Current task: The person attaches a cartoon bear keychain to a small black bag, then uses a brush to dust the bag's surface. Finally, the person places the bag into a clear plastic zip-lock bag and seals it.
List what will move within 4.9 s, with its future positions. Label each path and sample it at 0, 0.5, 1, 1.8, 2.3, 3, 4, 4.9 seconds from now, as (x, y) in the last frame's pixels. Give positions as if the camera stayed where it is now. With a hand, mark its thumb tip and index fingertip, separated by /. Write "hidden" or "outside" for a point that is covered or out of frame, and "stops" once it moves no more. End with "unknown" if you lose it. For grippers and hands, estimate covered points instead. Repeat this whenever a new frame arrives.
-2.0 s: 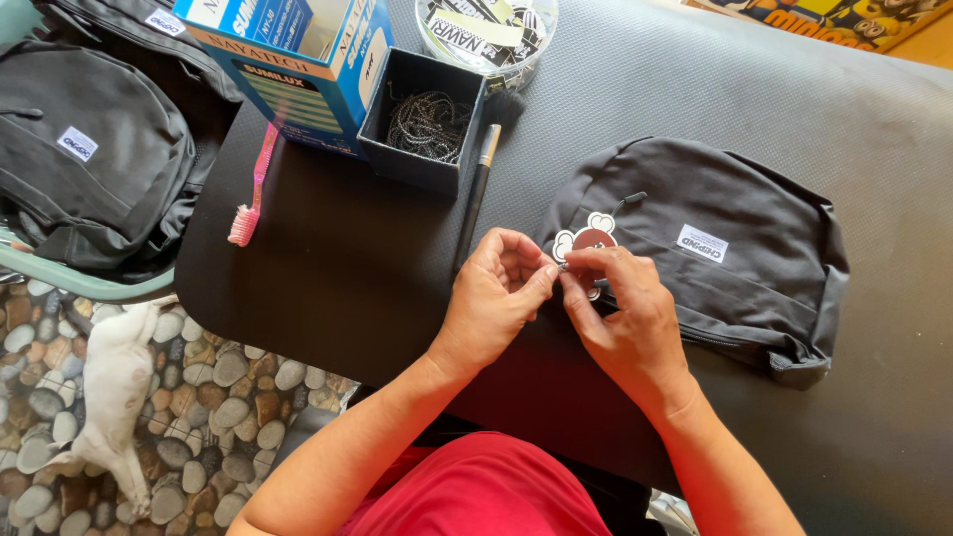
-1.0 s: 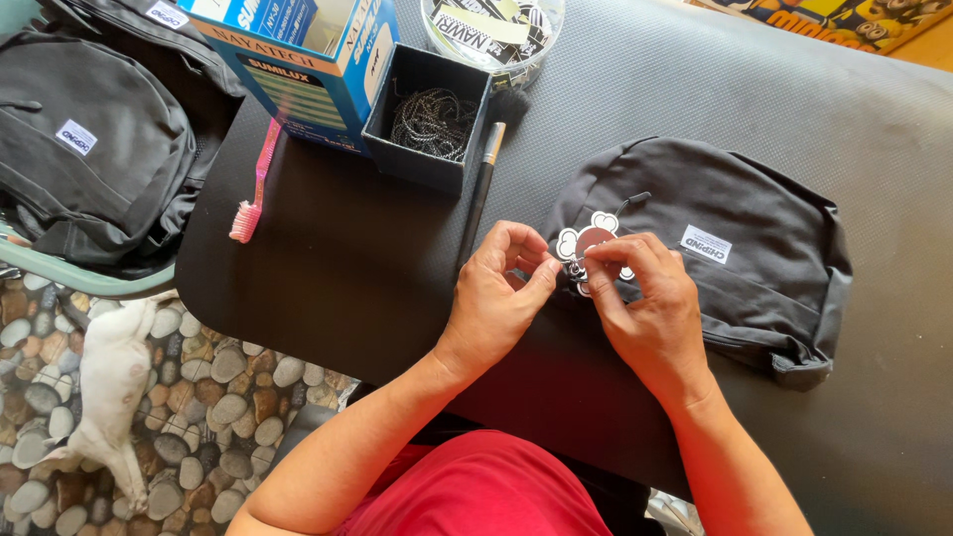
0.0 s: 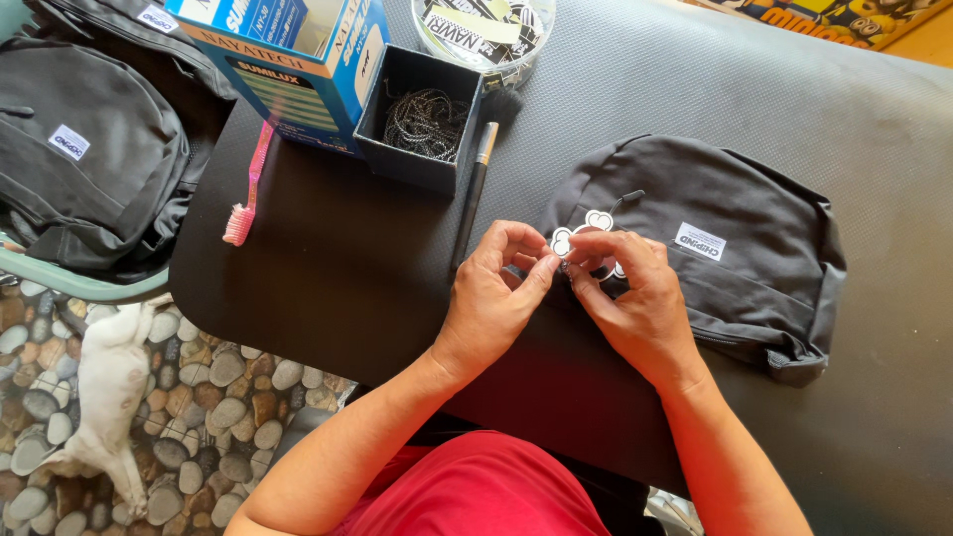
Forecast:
left hand: (554, 258)/(542, 246) (562, 274)/(563, 232) (559, 272)/(556, 226) (557, 272)/(551, 231) (559, 272)/(554, 235) (561, 271)/(558, 243) (563, 270)/(559, 271) (561, 268)/(559, 269)
right hand: (567, 269)/(570, 250) (568, 267)/(571, 244) (572, 265)/(577, 242) (579, 263)/(580, 238) (588, 263)/(587, 240) (581, 259)/(578, 248) (584, 264)/(586, 259) (585, 262)/(587, 256)

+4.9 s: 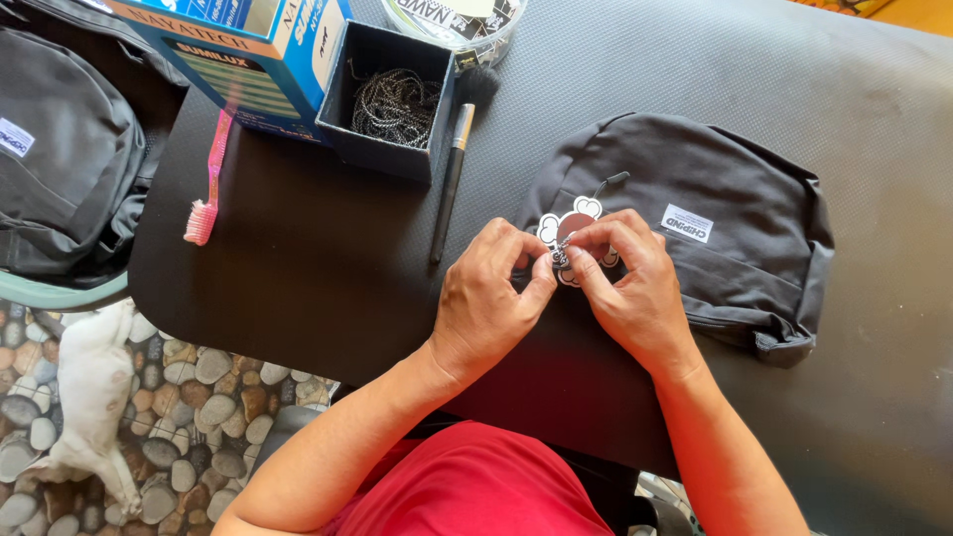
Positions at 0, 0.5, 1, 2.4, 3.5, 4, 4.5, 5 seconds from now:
cartoon bear keychain: (576, 240) (580, 239) (581, 241) (593, 215) (624, 210) stops
small black bag: (686, 234) (686, 234) (686, 234) (686, 234) (692, 237) (680, 237) (688, 230) (703, 211)
left hand: (543, 258)/(541, 259) (546, 257)/(544, 253) (547, 257)/(547, 252) (559, 259)/(548, 244) (598, 228)/(571, 179) (689, 304)/(699, 279) (734, 321)/(726, 327) (614, 277)/(590, 199)
right hand: (568, 250)/(570, 244) (582, 258)/(601, 214) (598, 239)/(606, 206) (615, 196)/(615, 186) (851, 262)/(850, 258) (803, 355)/(829, 324) (751, 332)/(783, 311) (737, 316)/(758, 287)

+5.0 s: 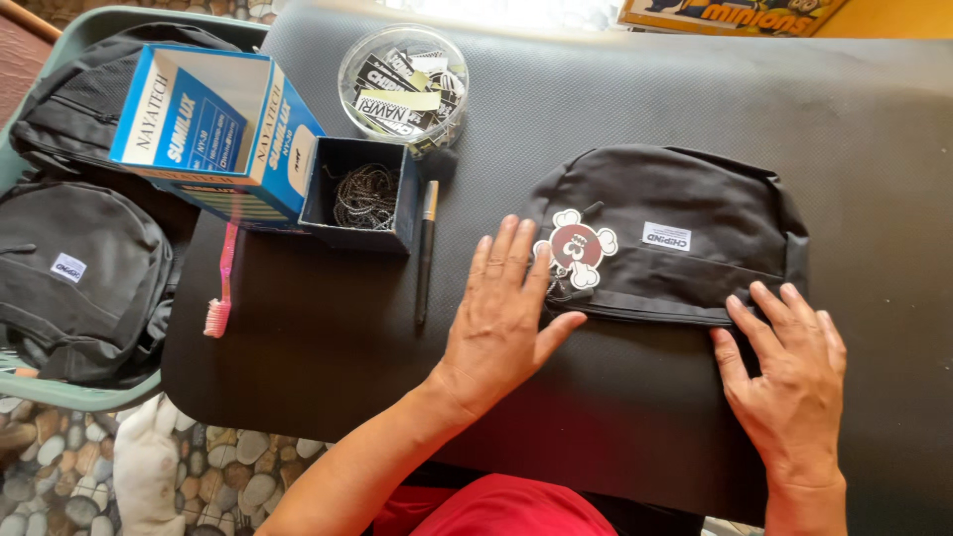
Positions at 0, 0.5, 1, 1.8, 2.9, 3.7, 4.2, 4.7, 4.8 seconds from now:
black makeup brush: (427, 232) (427, 232) (427, 232) (427, 232) (438, 214) (716, 209) (740, 273) (826, 316) (757, 354)
left hand: (583, 312)/(548, 247) (567, 314)/(538, 247) (570, 314)/(536, 243) (569, 313)/(533, 241) (552, 310)/(518, 245) (572, 191)/(547, 165) (562, 190)/(549, 180) stops
right hand: (719, 332)/(733, 302) (734, 307)/(761, 270) (727, 303)/(745, 274) (727, 302)/(748, 275) (436, 279)/(443, 261) (801, 218)/(800, 207) (838, 284)/(829, 277) (887, 356)/(871, 342) (808, 364)/(800, 350)

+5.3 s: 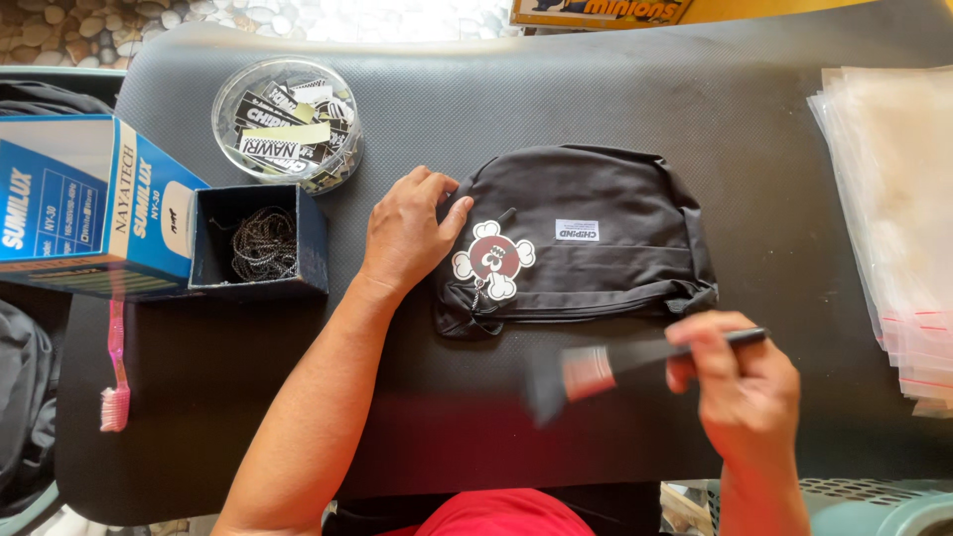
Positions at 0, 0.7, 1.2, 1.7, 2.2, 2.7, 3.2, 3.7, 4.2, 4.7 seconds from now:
cartoon bear keychain: (493, 258) (493, 258) (493, 258) (493, 258) (493, 258) (493, 258) (493, 258) (493, 258) (509, 257) (449, 273)
black makeup brush: (643, 357) (701, 325) (570, 233) (560, 204) (648, 211) (653, 307) (729, 302) (654, 335) (680, 314) (597, 277)
left hand: (467, 200)/(452, 194) (466, 201)/(451, 195) (436, 169)/(446, 177) (435, 154)/(443, 192) (466, 199)/(456, 189) (465, 200)/(456, 192) (463, 199)/(454, 190) (466, 201)/(455, 184) (532, 298)/(509, 204) (490, 308)/(397, 199)
right hand: (713, 322)/(690, 325) (774, 314)/(757, 322) (577, 239)/(568, 234) (601, 204)/(590, 195) (714, 224)/(710, 212) (713, 307)/(694, 301) (786, 303)/(759, 311) (717, 321)/(690, 330) (751, 314)/(725, 319) (647, 277)/(627, 273)

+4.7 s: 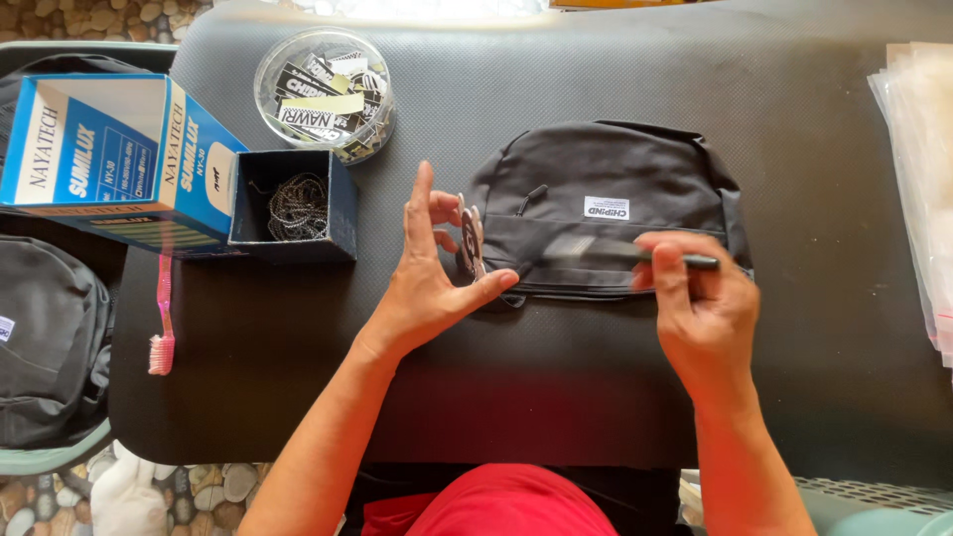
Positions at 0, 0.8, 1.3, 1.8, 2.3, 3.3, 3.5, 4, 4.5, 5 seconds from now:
cartoon bear keychain: (471, 241) (495, 218) (504, 221) stops
black makeup brush: (619, 250) (727, 145) (888, 245) (834, 225) (644, 146) (584, 201) (545, 287) (825, 319) (912, 271) (806, 203)
left hand: (510, 278)/(423, 167) (542, 259)/(464, 165) (535, 284)/(482, 190) (528, 296)/(469, 204) (525, 291)/(466, 208) (521, 299)/(451, 208) (495, 305)/(444, 231) (546, 311)/(547, 274) (679, 332)/(687, 276) (693, 352)/(685, 282)
right hand: (671, 250)/(651, 247) (720, 179)/(711, 173) (889, 260)/(868, 270) (834, 252)/(811, 258) (676, 143)/(664, 144) (635, 202)/(618, 199) (603, 283)/(585, 283) (885, 330)/(848, 325) (946, 290)/(913, 302) (818, 209)/(814, 204)

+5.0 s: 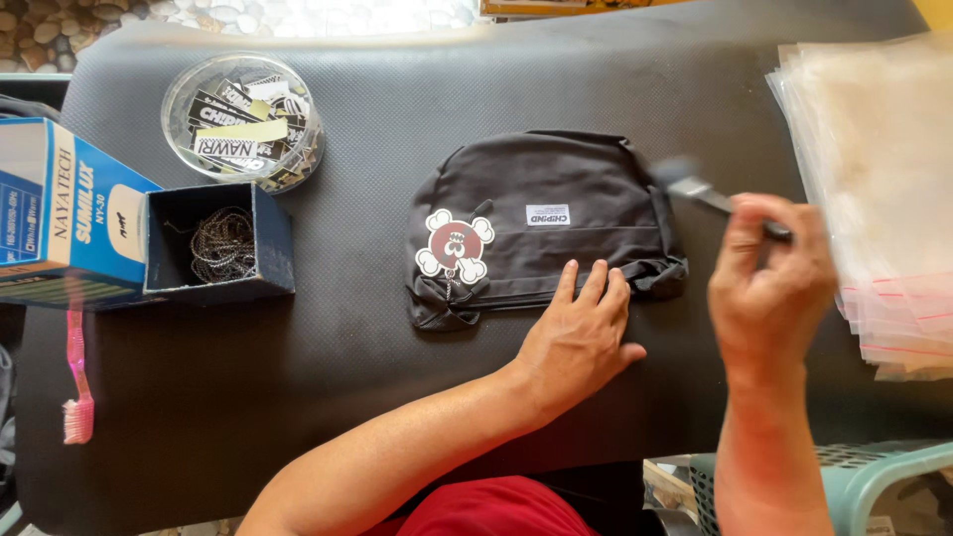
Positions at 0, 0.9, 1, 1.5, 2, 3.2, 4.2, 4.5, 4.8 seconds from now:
black makeup brush: (722, 204) (511, 143) (448, 206) (482, 187) (525, 294) (641, 241) (528, 186) (590, 183) (724, 167)
left hand: (641, 348)/(627, 282) (635, 370)/(630, 293) (628, 371)/(623, 296) (480, 365)/(444, 316) (474, 363)/(443, 319) (450, 329)/(419, 286) stops
right hand: (733, 209)/(729, 204) (516, 142)/(515, 141) (486, 170)/(476, 183) (498, 183)/(490, 191) (592, 277)/(571, 282) (673, 263)/(664, 249) (568, 180)/(560, 186) (650, 182)/(640, 185) (731, 181)/(717, 179)

